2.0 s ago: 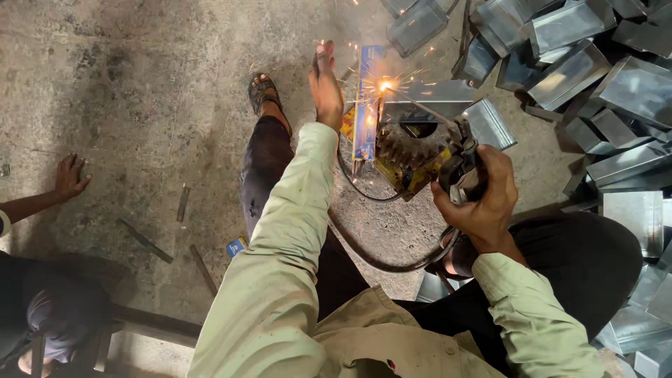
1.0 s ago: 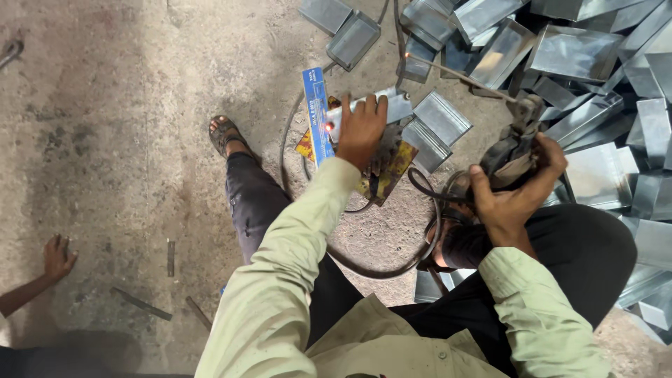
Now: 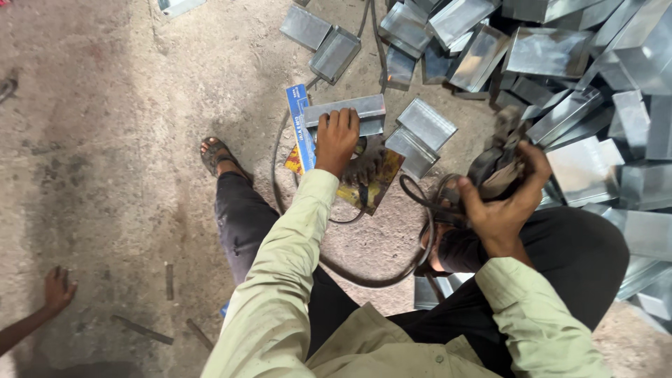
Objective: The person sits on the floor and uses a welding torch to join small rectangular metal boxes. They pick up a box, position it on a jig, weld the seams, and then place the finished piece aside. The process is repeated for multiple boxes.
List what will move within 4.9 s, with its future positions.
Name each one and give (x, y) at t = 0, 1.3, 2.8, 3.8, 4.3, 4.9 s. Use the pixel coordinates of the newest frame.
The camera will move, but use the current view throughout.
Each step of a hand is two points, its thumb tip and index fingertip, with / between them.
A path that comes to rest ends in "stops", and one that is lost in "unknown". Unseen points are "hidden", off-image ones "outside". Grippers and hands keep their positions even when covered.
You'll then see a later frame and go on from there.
welding electrode holder with rod: (498, 161) (468, 167) (428, 172) (427, 164) (450, 157) (485, 138)
small rectangular sheet-metal box: (346, 116) (348, 106) (369, 115) (369, 115) (369, 115) (355, 115)
left hand: (349, 123)/(350, 108) (350, 131)/(352, 122) (252, 101)/(252, 97) (248, 95)/(256, 86) (259, 103)/(266, 100) (353, 110)/(363, 116)
right hand: (461, 178)/(523, 149) (443, 186)/(487, 149) (408, 192)/(440, 152) (406, 186)/(434, 148) (421, 177)/(466, 140) (448, 159)/(509, 128)

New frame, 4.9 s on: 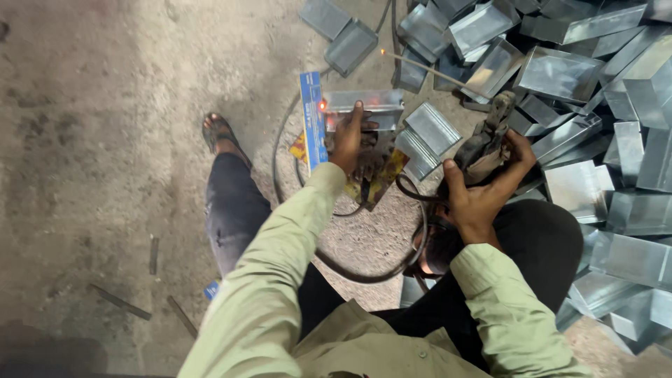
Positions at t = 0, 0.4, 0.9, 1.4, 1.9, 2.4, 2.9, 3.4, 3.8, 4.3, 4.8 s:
welding electrode holder with rod: (487, 145) (555, 119) (610, 102) (621, 79) (621, 80) (533, 79) (462, 88) (449, 89) (451, 85) (451, 83) (454, 79)
small rectangular sheet-metal box: (363, 110) (362, 76) hidden hidden hidden hidden hidden hidden hidden hidden hidden
small rectangular sheet-metal box: (417, 154) (417, 154) (417, 154) (417, 154) (476, 18) (369, 35) (357, 17) (342, 8) (341, 14) stops
left hand: (358, 108)/(367, 116) (343, 50)/(346, 68) (437, 17)/(435, 12) (408, 141)/(403, 135) (457, 50)/(441, 31) (362, 79)/(383, 41) (322, 56)/(325, 30) (295, 16)/(296, 9) outside outside outside
right hand: (449, 162)/(511, 138) (518, 131)/(580, 123) (587, 96)/(641, 102) (603, 70)/(647, 93) (591, 79)/(642, 90) (502, 83)/(562, 74) (430, 104)/(484, 70) (421, 107)/(470, 70) (423, 103)/(472, 66) (421, 102)/(467, 66) (422, 99)/(474, 61)

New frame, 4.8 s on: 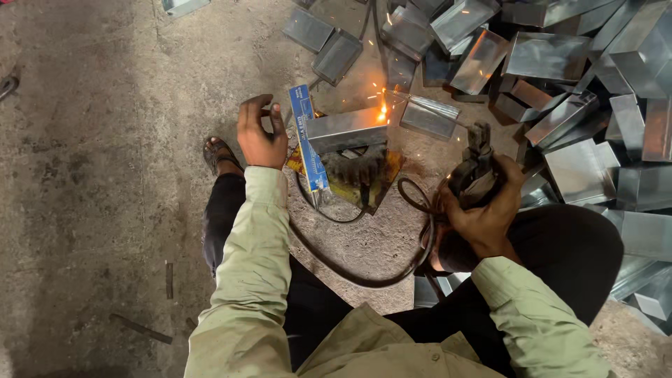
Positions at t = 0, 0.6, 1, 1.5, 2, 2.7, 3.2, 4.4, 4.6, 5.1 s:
welding electrode holder with rod: (475, 170) (400, 181) (398, 177) (402, 183) (442, 160) (500, 149) (501, 149) (472, 157) (473, 157) (478, 157)
small rectangular sheet-metal box: (346, 130) (346, 130) (346, 130) (346, 130) (346, 130) (375, 140) (371, 142) (355, 103) (358, 101) (360, 98)
left hand: (275, 104)/(270, 96) (252, 108)/(264, 102) (232, 108)/(247, 95) (231, 108)/(244, 93) (209, 110)/(217, 93) (368, 142)/(370, 105) (356, 133)/(349, 114) (359, 141)/(359, 136) stops
right hand: (443, 188)/(493, 155) (384, 204)/(408, 165) (381, 200)/(404, 159) (387, 201)/(408, 163) (416, 176)/(459, 138) (470, 152)/(530, 128) (467, 157)/(527, 130) (448, 176)/(483, 130) (448, 176)/(485, 129) (452, 175)/(490, 130)

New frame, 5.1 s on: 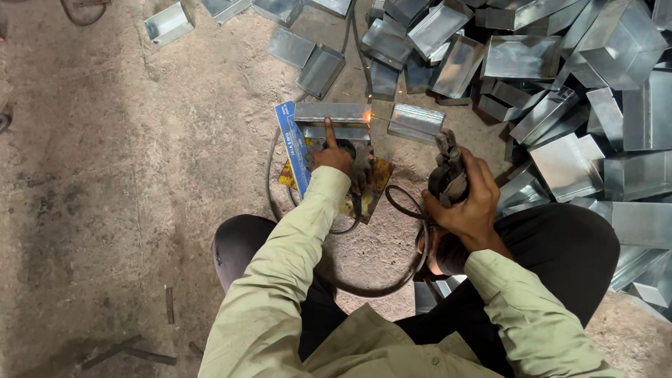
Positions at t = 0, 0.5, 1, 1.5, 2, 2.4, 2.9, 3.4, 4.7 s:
welding electrode holder with rod: (448, 173) (453, 171) (462, 167) (369, 186) (361, 191) (363, 203) (345, 207) (348, 208) (413, 207)
small rectangular sheet-metal box: (333, 121) (335, 118) (328, 119) (327, 143) (317, 163) (323, 165) (333, 147) (331, 152) (337, 166)
left hand: (337, 161)/(338, 154) (340, 150)/(329, 127) (341, 165)/(337, 154) (361, 168)/(328, 143) (341, 168)/(335, 152) (348, 167)/(343, 154) (371, 165)/(364, 143) (363, 164)/(356, 144) (364, 185)/(356, 154)
right hand: (427, 192)/(456, 146) (432, 191)/(456, 147) (436, 187)/(476, 144) (350, 210)/(379, 167) (344, 212)/(367, 175) (352, 222)/(370, 188) (341, 229)/(351, 191) (344, 230)/(354, 194) (387, 225)/(426, 195)

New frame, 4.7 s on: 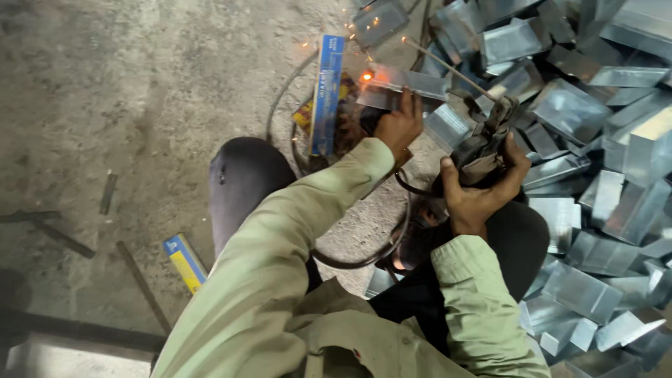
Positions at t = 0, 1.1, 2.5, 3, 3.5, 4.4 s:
welding electrode holder with rod: (485, 147) (624, 190) (504, 136) (513, 131) (514, 141) (489, 128)
small rectangular sheet-metal box: (447, 127) (447, 127) (398, 74) (383, 93) (388, 76) hidden
left hand: (405, 127)/(412, 91) outside (373, 97)/(391, 57) (367, 104)/(393, 78) (378, 90)/(399, 51) outside
right hand: (447, 159)/(507, 138) (648, 184)/(651, 196) (542, 110)/(527, 116) (514, 120)/(534, 117) (474, 147)/(538, 121) (458, 124)/(511, 85)

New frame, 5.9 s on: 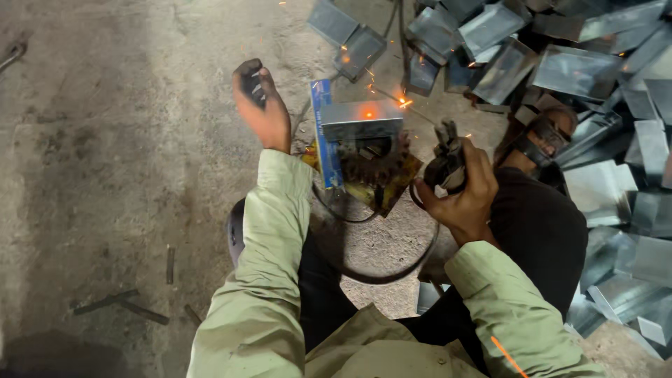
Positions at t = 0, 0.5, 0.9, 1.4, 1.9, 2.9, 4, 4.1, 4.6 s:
welding electrode holder with rod: (447, 163) (404, 163) (401, 163) (403, 166) (478, 144) (527, 140) (483, 151) stops
small rectangular sheet-metal box: (361, 120) (361, 120) (361, 120) (361, 120) (361, 120) (385, 119) (378, 94) stops
left hand: (264, 72)/(257, 64) (244, 77)/(241, 71) (245, 78)/(242, 69) (247, 82)/(243, 74) (290, 89)/(284, 73) (368, 117)/(365, 100) (377, 134)/(371, 129) (385, 138)/(373, 138) (375, 139)/(369, 137)
right hand: (420, 177)/(459, 138) (386, 179)/(407, 135) (385, 180)/(402, 139) (388, 182)/(405, 138) (449, 159)/(491, 122) (491, 155)/(542, 122) (457, 167)/(492, 131) stops

